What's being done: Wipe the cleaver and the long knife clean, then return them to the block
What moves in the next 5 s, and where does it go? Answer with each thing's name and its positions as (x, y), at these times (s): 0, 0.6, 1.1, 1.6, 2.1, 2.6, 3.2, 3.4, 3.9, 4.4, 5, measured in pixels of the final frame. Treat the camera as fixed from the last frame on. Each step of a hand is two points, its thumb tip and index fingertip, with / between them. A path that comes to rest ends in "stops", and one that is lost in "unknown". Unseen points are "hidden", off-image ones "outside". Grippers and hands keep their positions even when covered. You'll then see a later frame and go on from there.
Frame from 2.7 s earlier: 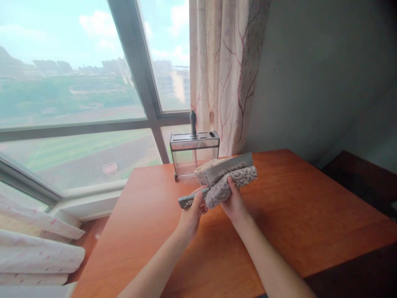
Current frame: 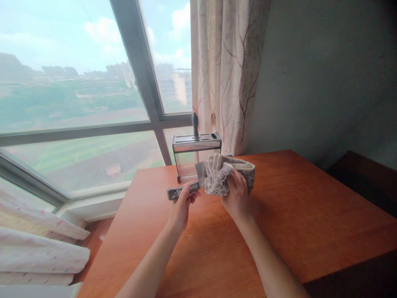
steel cleaver with dark handle: (202, 174) (210, 172) (216, 173) (221, 175) (224, 176) (213, 171) (210, 172) (202, 172) (178, 193) (209, 175) (206, 168)
fluffy grey cloth: (226, 173) (245, 172) (244, 189) (238, 196) (240, 198) (229, 198) (243, 170) (230, 170) (215, 179) (240, 169) (240, 177)
left hand: (189, 185)/(197, 184) (188, 185)/(196, 183) (189, 186)/(195, 192) (191, 187)/(199, 189) (192, 188)/(201, 189) (184, 184)/(192, 185) (184, 185)/(191, 185) (183, 184)/(190, 184) (191, 187)/(195, 191) (187, 186)/(193, 193) (179, 183)/(186, 182)
right hand: (227, 189)/(222, 173) (237, 180)/(244, 169) (259, 177)/(250, 172) (250, 180)/(234, 178) (256, 179)/(232, 176) (241, 181)/(226, 182) (233, 184)/(240, 171) (226, 188)/(227, 171) (218, 192)/(208, 180) (239, 181)/(238, 168) (244, 178)/(243, 171)

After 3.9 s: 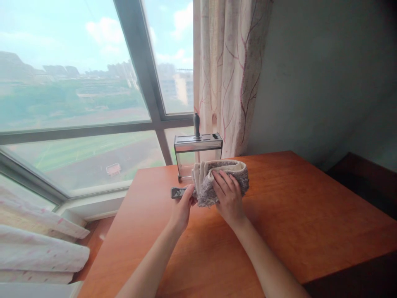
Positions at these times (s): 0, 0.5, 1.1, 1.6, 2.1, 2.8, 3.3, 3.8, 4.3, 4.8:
steel cleaver with dark handle: (179, 193) (211, 175) (208, 168) (222, 172) (231, 176) (225, 171) (206, 180) (190, 171) (196, 179) (195, 180)
fluffy grey cloth: (216, 179) (241, 169) (241, 177) (233, 187) (251, 181) (231, 184) (211, 194) (189, 188) (188, 192) (188, 195)
left hand: (192, 187)/(196, 190) (189, 186)/(194, 193) (180, 182)/(187, 182) (202, 193)/(207, 185) (211, 199)/(217, 191) (206, 194)/(206, 188) unknown
right hand: (219, 192)/(209, 180) (239, 182)/(239, 168) (244, 178)/(244, 171) (239, 177)/(232, 174) (261, 173)/(250, 166) (236, 177)/(229, 173) (219, 185)/(212, 182) (201, 206)/(199, 196) (208, 195)/(210, 207) (204, 200)/(206, 215)

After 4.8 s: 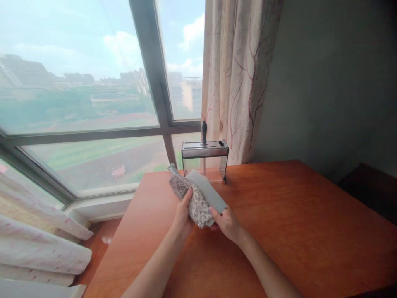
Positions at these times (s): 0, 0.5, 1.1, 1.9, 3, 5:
steel cleaver with dark handle: (202, 185) (197, 196) (200, 184) (198, 193) (205, 189) (211, 192)
fluffy grey cloth: (194, 200) (171, 188) (193, 202) (161, 187) (167, 190) (167, 198)
left hand: (192, 190)/(198, 189) (165, 182)/(171, 178) (194, 191)/(196, 188) (157, 184)/(161, 178) (168, 186)/(167, 177) (158, 182)/(164, 177)
right hand: (210, 207)/(212, 222) (209, 213)/(209, 224) (209, 207)/(212, 222) (221, 201)/(223, 211) (225, 192)/(223, 194) (231, 193)/(228, 194)

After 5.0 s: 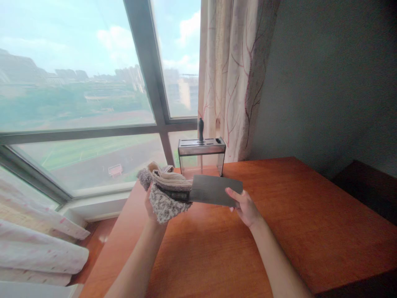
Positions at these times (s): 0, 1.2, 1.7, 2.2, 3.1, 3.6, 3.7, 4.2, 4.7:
steel cleaver with dark handle: (208, 190) (208, 189) (214, 187) (213, 181) (207, 183) (208, 183) (207, 182) (203, 185) (209, 185)
fluffy grey cloth: (164, 196) hidden hidden hidden (173, 188) (177, 191) (183, 192) (161, 185) (178, 192)
right hand: (228, 190)/(225, 192) (233, 192)/(232, 198) (240, 189)/(241, 194) (238, 188)/(238, 194) (229, 193)/(229, 201) (231, 191)/(230, 198) (229, 193)/(228, 200) (226, 194)/(228, 203) unknown

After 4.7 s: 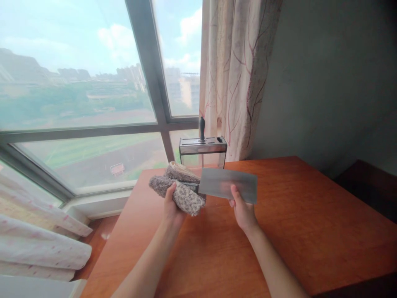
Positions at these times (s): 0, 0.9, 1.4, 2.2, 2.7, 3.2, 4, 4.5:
steel cleaver with dark handle: (209, 184) (219, 183) (226, 185) (231, 193) (228, 198) (231, 181) (217, 187) (214, 192)
fluffy grey cloth: (179, 190) (170, 185) (183, 189) (198, 217) (185, 230) (199, 210) (186, 194) (183, 193)
left hand: (177, 184)/(180, 178) (165, 179)/(168, 175) (189, 189)/(186, 182) (207, 221)/(209, 209) (196, 224)/(203, 206) (189, 194)/(193, 191) (186, 186)/(188, 182) (182, 185)/(184, 182)

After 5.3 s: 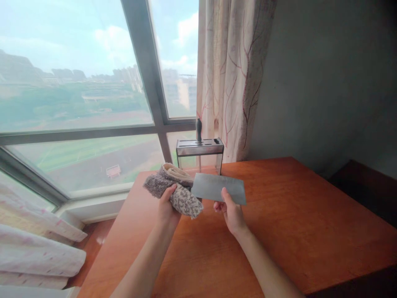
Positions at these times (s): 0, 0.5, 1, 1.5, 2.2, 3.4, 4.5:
steel cleaver with dark handle: (211, 187) (209, 199) (218, 187) (212, 186) (195, 188) (193, 197) (202, 199)
fluffy grey cloth: (174, 192) (170, 191) (173, 192) (181, 192) (164, 190) (165, 189) (178, 187)
left hand: (177, 186)/(177, 180) (174, 186)/(171, 185) (173, 186)/(175, 182) (178, 186)/(183, 182) (166, 182)/(168, 177) (167, 183)/(165, 181) (181, 192)/(179, 181)
right hand: (224, 190)/(218, 201) (215, 211)/(211, 211) (232, 189)/(228, 197) (227, 190)/(221, 194) (218, 200)/(212, 216) (209, 211)/(207, 224) (217, 206)/(217, 218)

